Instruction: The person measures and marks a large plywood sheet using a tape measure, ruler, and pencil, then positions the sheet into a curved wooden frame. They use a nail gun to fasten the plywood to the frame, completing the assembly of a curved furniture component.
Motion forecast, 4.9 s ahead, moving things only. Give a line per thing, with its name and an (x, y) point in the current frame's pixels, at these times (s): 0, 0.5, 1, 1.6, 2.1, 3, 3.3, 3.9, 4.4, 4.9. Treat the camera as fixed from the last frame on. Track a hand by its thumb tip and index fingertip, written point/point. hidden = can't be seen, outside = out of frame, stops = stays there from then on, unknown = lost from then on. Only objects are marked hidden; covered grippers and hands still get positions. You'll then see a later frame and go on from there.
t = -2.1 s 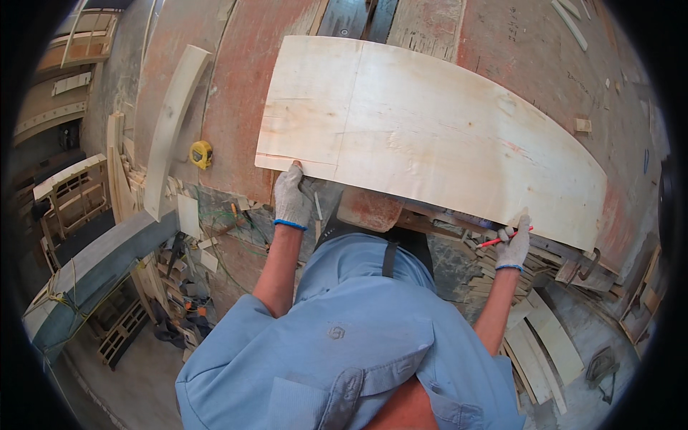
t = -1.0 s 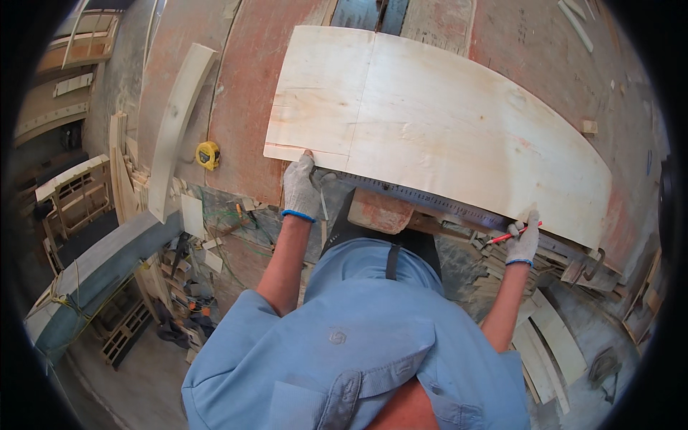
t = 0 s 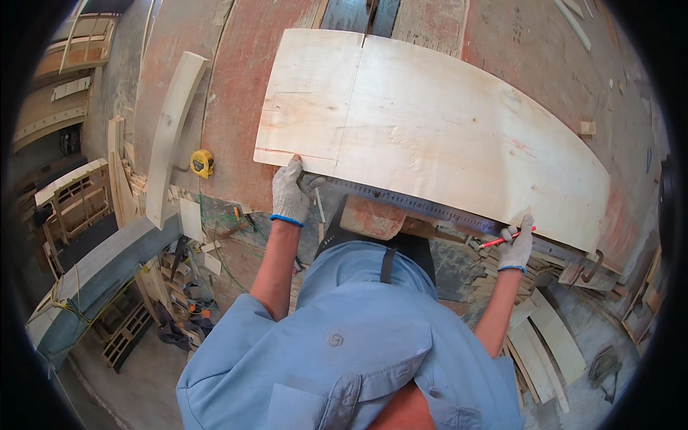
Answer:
large curved plywood sheet: (441, 131) (444, 118) (456, 123) (457, 114) (456, 105) (458, 95) (463, 90) (467, 81) (470, 75) (472, 70)
red pencil: (506, 239) (505, 227) (498, 224) (498, 212) (498, 205) (498, 190) (500, 185) (505, 170) (510, 158) (513, 145)
left hand: (295, 158)/(304, 155) (298, 145)/(304, 153) (371, 151)/(384, 166) (400, 155)/(390, 155) (375, 132)/(382, 136) (376, 118)/(383, 123) (376, 111)/(384, 117) (382, 95)/(388, 100) (386, 80)/(391, 85) (388, 63)/(394, 70)
right hand: (529, 215)/(524, 215) (528, 202)/(523, 208) (520, 200)/(514, 199) (518, 194)/(512, 191) (518, 188)/(512, 184) (520, 175)/(514, 170) (522, 171)/(514, 166) (527, 157)/(519, 152) (531, 145)/(522, 140) (534, 132)/(526, 127)

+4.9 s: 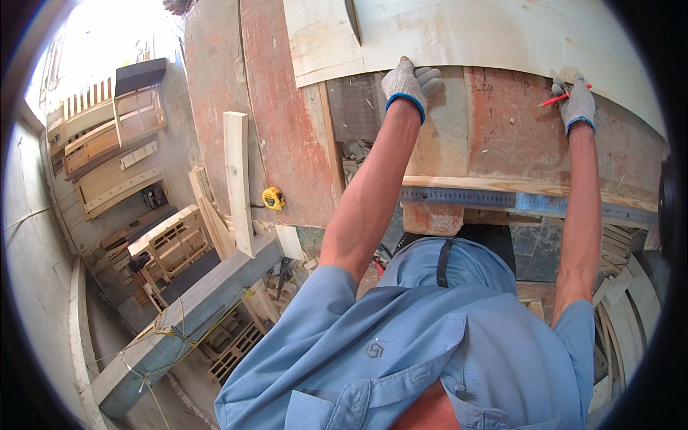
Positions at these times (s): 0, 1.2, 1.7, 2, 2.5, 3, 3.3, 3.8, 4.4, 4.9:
large curved plywood sheet: (484, 30) (482, 22) outside outside outside outside outside (532, 17) (571, 124) (561, 194)
small rectangular plywood offcut: hidden hidden (302, 23) (302, 23) (304, 13) (275, 93) (274, 230) (338, 303) (273, 336) hidden
red pencil: (562, 97) (562, 76) (556, 63) (561, 71) (554, 66) (558, 70) (552, 61) (617, 87) (632, 182) (593, 246)
left hand: (402, 59)/(412, 62) (398, 38)/(407, 40) (401, 39)/(410, 44) (305, 84)/(306, 79) (296, 59)/(300, 61) (275, 137)/(279, 130) (299, 234)/(300, 225) (376, 295)/(374, 289) (310, 300)/(312, 290) (393, 236)/(415, 222)
right hand: (576, 74)/(567, 71) (571, 54)/(565, 51) (568, 43)/(559, 39) (574, 49)/(564, 47) (567, 45)/(560, 44) (567, 41)/(559, 41) (562, 29)/(556, 30) unknown

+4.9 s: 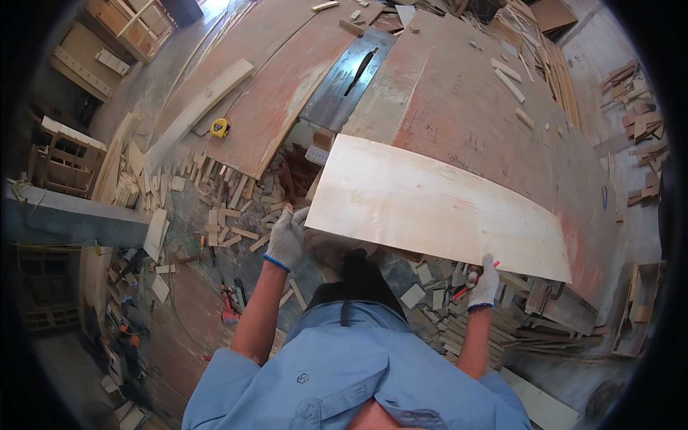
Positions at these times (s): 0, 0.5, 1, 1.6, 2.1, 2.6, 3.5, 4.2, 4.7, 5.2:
large curved plywood sheet: (446, 210) (457, 206) (466, 195) (444, 188) stops
red pencil: (472, 283) (470, 275) (499, 225) (453, 126) (455, 131) (457, 134) (456, 126) (481, 116) (457, 236) (453, 281)
short wooden block: (351, 28) (351, 28) (351, 28) (351, 28) (351, 32) (343, 33) (242, 63) (217, 173) hidden hidden
left hand: (293, 207)/(315, 209) (309, 207)/(319, 209) (273, 167)/(276, 173) (300, 42)/(301, 38) (348, 31)/(347, 30) (324, 34)/(329, 32) (228, 87)/(218, 85) (207, 173)/(211, 169) (236, 203)/(243, 202) (367, 238)/(374, 240)
right hand: (491, 253)/(482, 259) (489, 243)/(480, 250) (490, 220)/(485, 227) (448, 129)/(453, 138) (450, 131)/(455, 144) (452, 132)/(456, 144) (452, 127)/(456, 138) (473, 113)/(474, 126) (464, 204)/(456, 214) (478, 262)/(462, 264)

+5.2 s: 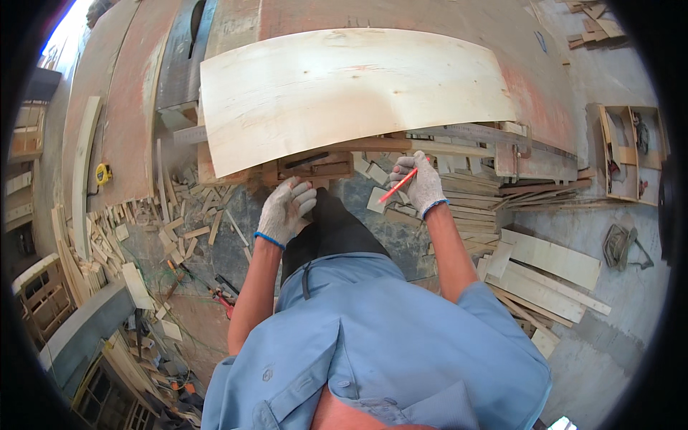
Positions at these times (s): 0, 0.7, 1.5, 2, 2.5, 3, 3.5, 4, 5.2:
large curved plywood sheet: (360, 86) (374, 114) (331, 154) (224, 297) (307, 384) (338, 307) (378, 287) (340, 306) (338, 313)
red pencil: (401, 183) (454, 47) (399, 36) (409, 126) hidden hidden hidden hidden hidden
left hand: (285, 184)/(296, 180) (297, 198)/(301, 187) (301, 246)/(302, 231) (269, 366)/(256, 356) (308, 387)/(305, 384) (372, 329)/(377, 331) (393, 302)/(394, 304) (370, 312)/(372, 312) (415, 290)/(417, 289)
right hand: (420, 151)/(402, 161) (467, 44)/(451, 47) (394, 43)/(398, 40) (228, 169)/(237, 167) (256, 269)/(259, 263) (274, 169)/(268, 157) (250, 110)/(227, 110) (290, 206)/(288, 195) (254, 312)/(252, 312)

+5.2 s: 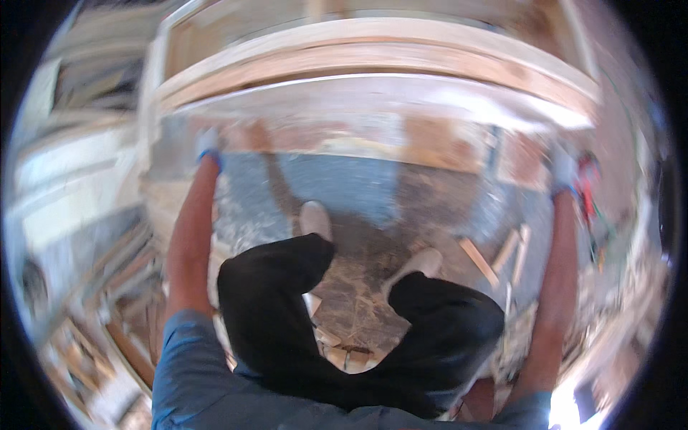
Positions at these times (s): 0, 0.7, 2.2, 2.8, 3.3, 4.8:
large curved plywood sheet: (382, 99) (344, 93) (406, 83) (354, 88) (319, 84) (304, 86)
left hand: (222, 131)/(220, 127) (197, 107)/(190, 101) (175, 105)/(177, 100) (219, 100)/(230, 94) (231, 98)/(236, 92) (237, 122)/(233, 118)
right hand: (550, 146)/(551, 145) (567, 124)/(564, 118) (556, 126)/(557, 116) (546, 122)/(542, 129) (428, 92)/(426, 100) (423, 100)/(425, 103)

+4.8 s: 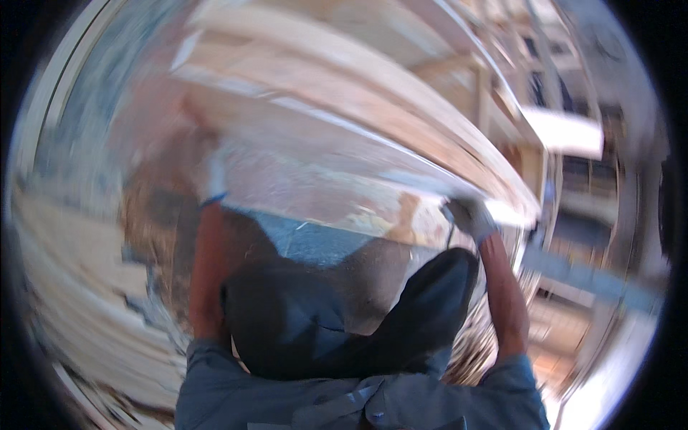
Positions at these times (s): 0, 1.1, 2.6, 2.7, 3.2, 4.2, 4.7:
large curved plywood sheet: (360, 150) (468, 207) (485, 215) (485, 215) (486, 215) (376, 155) (367, 149)
left hand: (213, 146)/(204, 135) (466, 182)/(493, 169) (465, 178)/(491, 165) (464, 173)/(491, 164) (464, 177)/(490, 165) (488, 201)/(493, 187) (226, 88)/(202, 67)
right hand: (451, 206)/(451, 208) (466, 209)/(459, 205) (508, 224)/(511, 217) (507, 223)/(511, 217) (508, 223)/(511, 217) (482, 201)/(473, 202) (487, 202)/(477, 202)

